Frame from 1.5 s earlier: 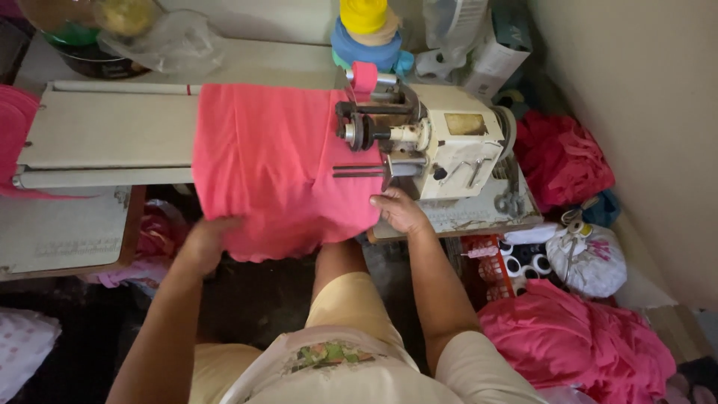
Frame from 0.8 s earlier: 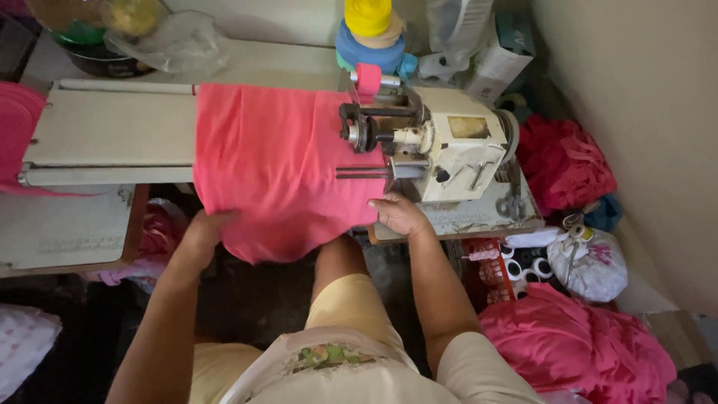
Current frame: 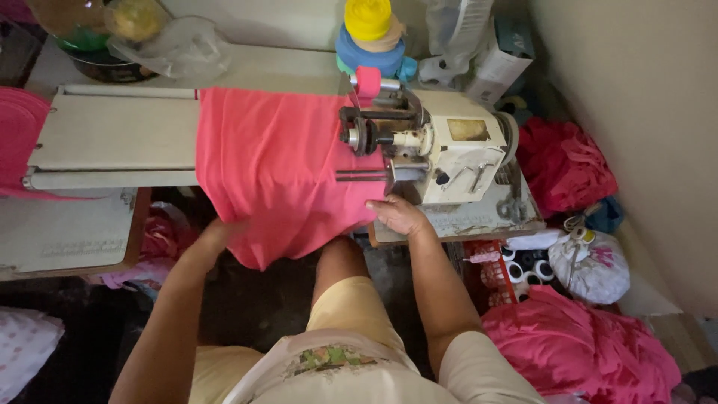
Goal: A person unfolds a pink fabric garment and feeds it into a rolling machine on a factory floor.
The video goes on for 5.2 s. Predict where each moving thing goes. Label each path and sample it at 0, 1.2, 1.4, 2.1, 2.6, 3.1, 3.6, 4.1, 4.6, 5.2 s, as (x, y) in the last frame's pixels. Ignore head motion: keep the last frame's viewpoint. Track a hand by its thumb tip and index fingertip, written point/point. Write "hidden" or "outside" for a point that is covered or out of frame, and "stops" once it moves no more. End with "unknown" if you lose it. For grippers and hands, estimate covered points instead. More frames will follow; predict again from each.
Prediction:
left hand: (240, 218)/(238, 212) (236, 217)/(233, 208) (236, 214)/(232, 209) (254, 222)/(252, 209) (257, 221)/(256, 208) (261, 217)/(252, 207) (255, 216)/(257, 205) (257, 225)/(254, 217) (263, 209)/(262, 207) (268, 211)/(262, 204)

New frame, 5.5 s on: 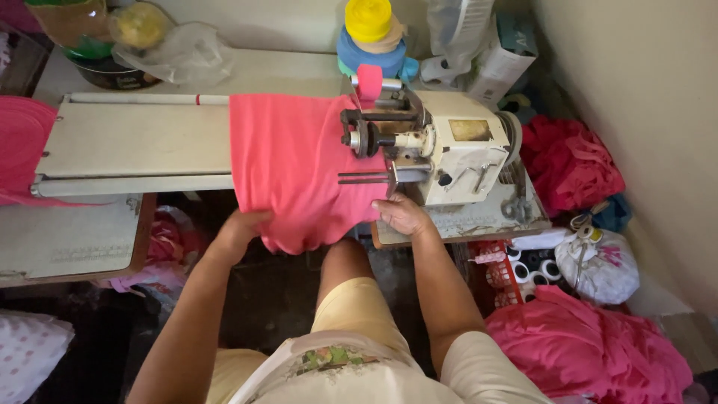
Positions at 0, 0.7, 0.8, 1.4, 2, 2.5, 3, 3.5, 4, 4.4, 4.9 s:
left hand: (274, 222)/(272, 212) (268, 218)/(268, 214) (265, 212)/(266, 206) (272, 241)/(268, 239) (255, 236)/(258, 230) (264, 230)/(261, 221) (265, 225)/(260, 217) (258, 229)/(255, 225) (258, 220)/(250, 213) (250, 213)/(246, 209) (257, 229)/(255, 219)

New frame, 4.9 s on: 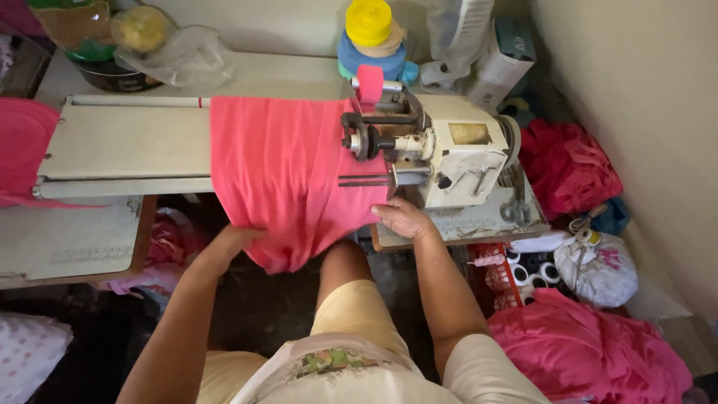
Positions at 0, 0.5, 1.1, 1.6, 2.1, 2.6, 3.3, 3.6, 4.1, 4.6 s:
left hand: (257, 231)/(255, 220) (254, 231)/(252, 226) (250, 218)/(246, 206) (265, 228)/(258, 213) (248, 215)/(246, 206) (268, 230)/(269, 222) (265, 229)/(263, 226) (257, 228)/(258, 220) (263, 230)/(261, 230) (258, 207)/(263, 204)

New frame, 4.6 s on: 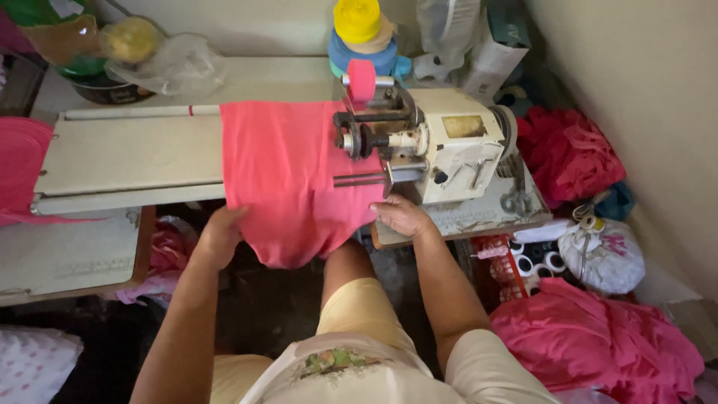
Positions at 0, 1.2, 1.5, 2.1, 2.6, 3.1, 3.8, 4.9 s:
left hand: (255, 212)/(260, 209) (256, 221)/(256, 215) (242, 214)/(243, 209) (269, 233)/(264, 226) (256, 229)/(248, 219) (242, 230)/(240, 222) (234, 228)/(232, 220) (243, 233)/(242, 226)

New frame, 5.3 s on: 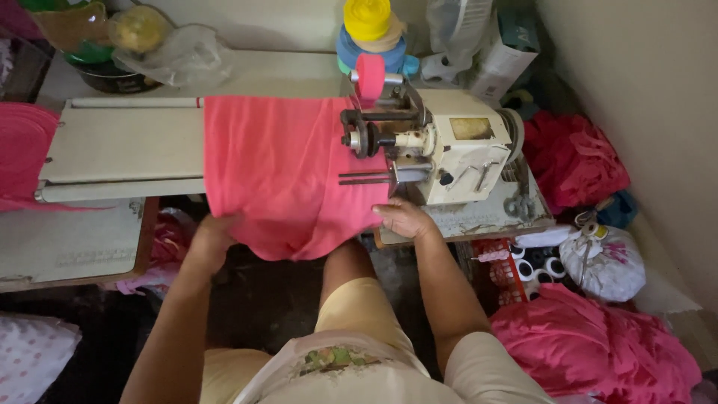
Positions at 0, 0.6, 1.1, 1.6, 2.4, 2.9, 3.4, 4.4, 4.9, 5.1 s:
left hand: (246, 218)/(246, 212) (254, 228)/(253, 219) (258, 220)/(260, 213) (267, 234)/(264, 227) (258, 225)/(255, 220) (264, 244)/(258, 238) (251, 221)/(252, 214) (257, 216)/(253, 205) (265, 222)/(261, 218) (255, 225)/(253, 217)

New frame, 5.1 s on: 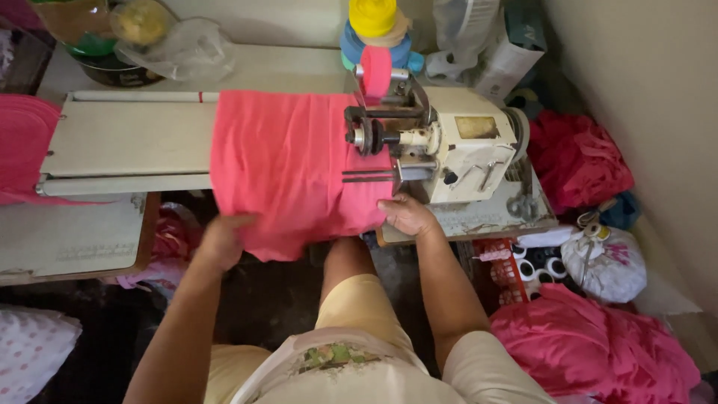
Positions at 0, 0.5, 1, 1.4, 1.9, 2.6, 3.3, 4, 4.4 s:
left hand: (256, 222)/(255, 214) (257, 240)/(254, 231) (249, 235)/(249, 223) (256, 228)/(260, 220) (249, 220)/(247, 209) (249, 219)/(248, 210) (263, 229)/(264, 217) (259, 219)/(257, 213) (266, 226)/(264, 215)

